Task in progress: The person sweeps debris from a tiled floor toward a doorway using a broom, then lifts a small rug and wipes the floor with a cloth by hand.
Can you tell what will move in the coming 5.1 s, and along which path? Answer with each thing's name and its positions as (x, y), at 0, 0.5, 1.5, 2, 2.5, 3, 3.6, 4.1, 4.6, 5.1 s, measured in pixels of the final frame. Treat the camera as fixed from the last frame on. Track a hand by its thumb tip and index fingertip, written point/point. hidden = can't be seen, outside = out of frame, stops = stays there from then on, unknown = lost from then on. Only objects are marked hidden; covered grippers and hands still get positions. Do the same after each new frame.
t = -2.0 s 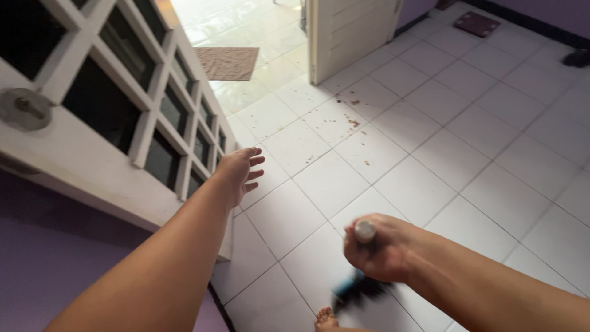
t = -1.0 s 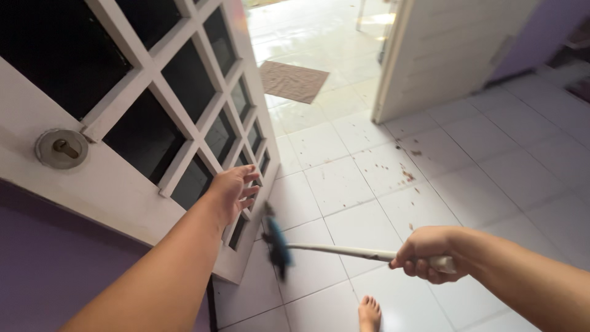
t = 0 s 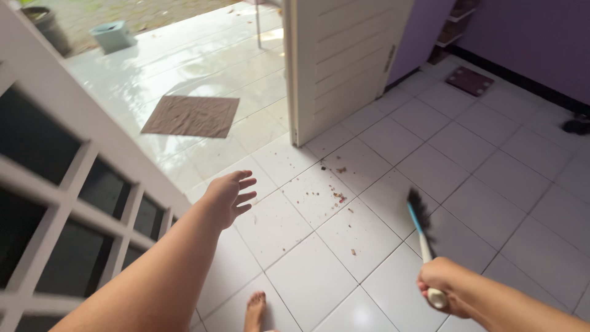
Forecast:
broom with white handle and blue head: (424, 244) (337, 186) (362, 188) (376, 198) (329, 190) (427, 266) (396, 299) (365, 237) (301, 248) (290, 178)
pile of dirt and leaf bits: (337, 196) (315, 163) (293, 131) (293, 131) (299, 148) (297, 150) stops
left hand: (243, 174)/(251, 173) (256, 135)/(264, 138) (249, 131)/(256, 135) (259, 126)/(267, 130) (278, 138)/(286, 142) (302, 139)/(309, 144) (331, 154)/(337, 160) (313, 149)/(320, 153) (252, 137)/(260, 140) (242, 130)/(251, 133)
right hand: (424, 280)/(420, 283) (372, 197)/(366, 205) (381, 212)/(381, 217) (379, 232)/(380, 237) (352, 211)/(350, 215) (427, 315)/(423, 319) outside (368, 273)/(367, 277) (278, 247)/(283, 246) (303, 205)/(303, 208)

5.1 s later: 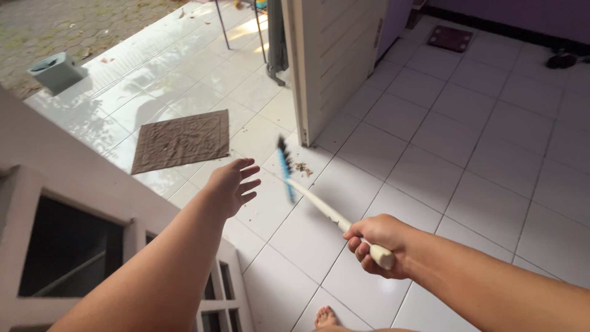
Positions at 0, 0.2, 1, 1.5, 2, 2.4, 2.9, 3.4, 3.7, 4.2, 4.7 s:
broom with white handle and blue head: (323, 207) (360, 196) (371, 129) (441, 114) (372, 101) (403, 91) (351, 116) (390, 54) (429, 36) (422, 15) (386, 60)
left hand: (245, 162)/(254, 162) (249, 158)/(258, 159) (278, 106)/(282, 108) (282, 90)/(287, 92) (283, 87)/(286, 90) (282, 88)/(285, 91) (265, 89)/(270, 93) (305, 38)/(310, 42) (330, 18)/(332, 24) (326, 8)/(324, 15) (324, 21)/(323, 27)
right hand: (348, 234)/(349, 238) (369, 220)/(368, 224) (393, 140)/(397, 138) (450, 127)/(450, 129) (390, 110)/(392, 109) (409, 109)/(409, 109) (375, 128)/(376, 131) (430, 54)/(425, 57) (453, 41)/(454, 48) (433, 13)/(436, 19) (407, 59)/(408, 65)

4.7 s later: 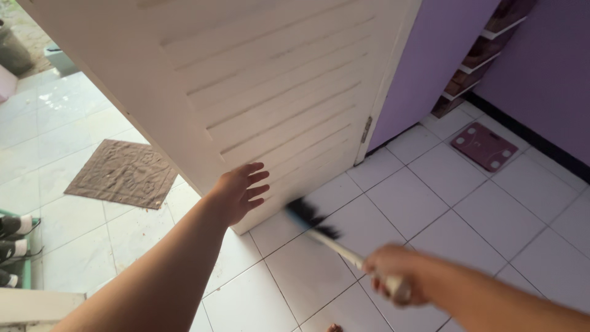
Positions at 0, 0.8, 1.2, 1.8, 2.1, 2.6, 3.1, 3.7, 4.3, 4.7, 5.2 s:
broom with white handle and blue head: (339, 249) (344, 284) outside outside outside outside outside outside outside outside outside
pile of dirt and leaf bits: (211, 260) (211, 260) (189, 264) (94, 330) stops
left hand: (252, 167)/(261, 165) (183, 208)/(199, 200) (90, 257)/(115, 247) (67, 267)/(96, 256) (41, 284)/(73, 271) outside/(30, 296) outside outside outside outside outside
right hand: (369, 268)/(371, 275) (356, 318)/(360, 326) outside outside outside outside outside outside outside outside outside

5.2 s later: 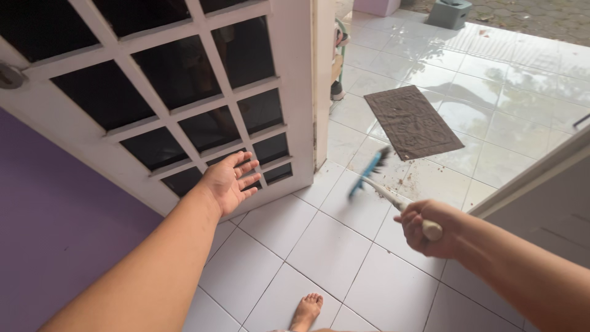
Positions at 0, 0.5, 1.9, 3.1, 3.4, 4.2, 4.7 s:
broom with white handle and blue head: (389, 197) (381, 209) (384, 189) (399, 260) (422, 316) (563, 238) (513, 287)
left hand: (241, 153)/(252, 155) (254, 148)/(264, 151) (292, 140)/(301, 147) (345, 150)/(352, 154) (352, 158)/(358, 161) (382, 163)/(385, 165) (437, 153)/(441, 158)
right hand: (405, 213)/(398, 215) (414, 219)/(408, 224) (395, 230)/(390, 230) (465, 296)/(443, 298) outside outside/(589, 229) (525, 244)/(548, 246)

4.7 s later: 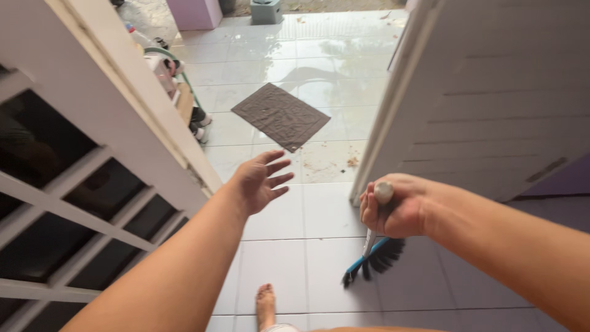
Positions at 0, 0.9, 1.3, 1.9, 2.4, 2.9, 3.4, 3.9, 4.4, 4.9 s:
broom with white handle and blue head: (372, 235) (305, 194) (323, 153) (307, 106) (306, 101) (313, 99) (280, 76) (241, 81) (206, 47) (187, 107)
left hand: (276, 153)/(285, 154) (233, 115)/(244, 120) (235, 106)/(247, 112) (240, 63)/(249, 71) (247, 51)/(256, 60) (248, 39)/(256, 47) (242, 29)/(252, 38) (214, 32)/(224, 39) (167, 36)/(177, 42) (143, 51)/(154, 58)
right hand: (364, 194)/(374, 190) (303, 196)/(305, 195) (322, 171)/(326, 169) (298, 116)/(300, 110) (308, 106)/(313, 100) (313, 101)/(317, 97) (290, 75)/(293, 69) (252, 70)/(254, 65) (205, 58)/(210, 50) (209, 115)/(205, 116)

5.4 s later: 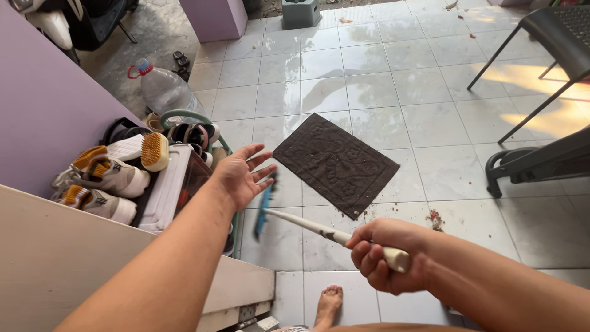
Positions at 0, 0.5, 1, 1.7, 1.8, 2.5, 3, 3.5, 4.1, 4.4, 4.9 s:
broom with white handle and blue head: (315, 228) (367, 259) (436, 243) (448, 242) (456, 233) (381, 120) (356, 85) (336, 81) (312, 65) (305, 69) (314, 51)
small brown rug: (336, 165) (336, 165) (336, 165) (336, 165) (336, 165) (336, 165) (336, 165) (336, 165) (336, 165) (325, 104) (336, 78)
left hand: (253, 146)/(262, 146) (271, 147)/(280, 148) (320, 144)/(327, 145) (320, 152)/(326, 151) (322, 153)/(328, 152) (369, 138)/(371, 148) (366, 107)/(360, 115) (343, 87)/(338, 93) (317, 70)/(312, 75) (312, 71)/(306, 75) (321, 61)/(316, 66)
right hand: (351, 244)/(362, 243) (403, 274)/(414, 277) (442, 261)/(452, 260) (477, 264)/(488, 265) (476, 258)/(488, 259) (397, 165)/(391, 164) (369, 122)/(364, 124) (404, 82)/(402, 94) (371, 91)/(373, 97) (354, 103)/(361, 108) (361, 53)/(355, 58)

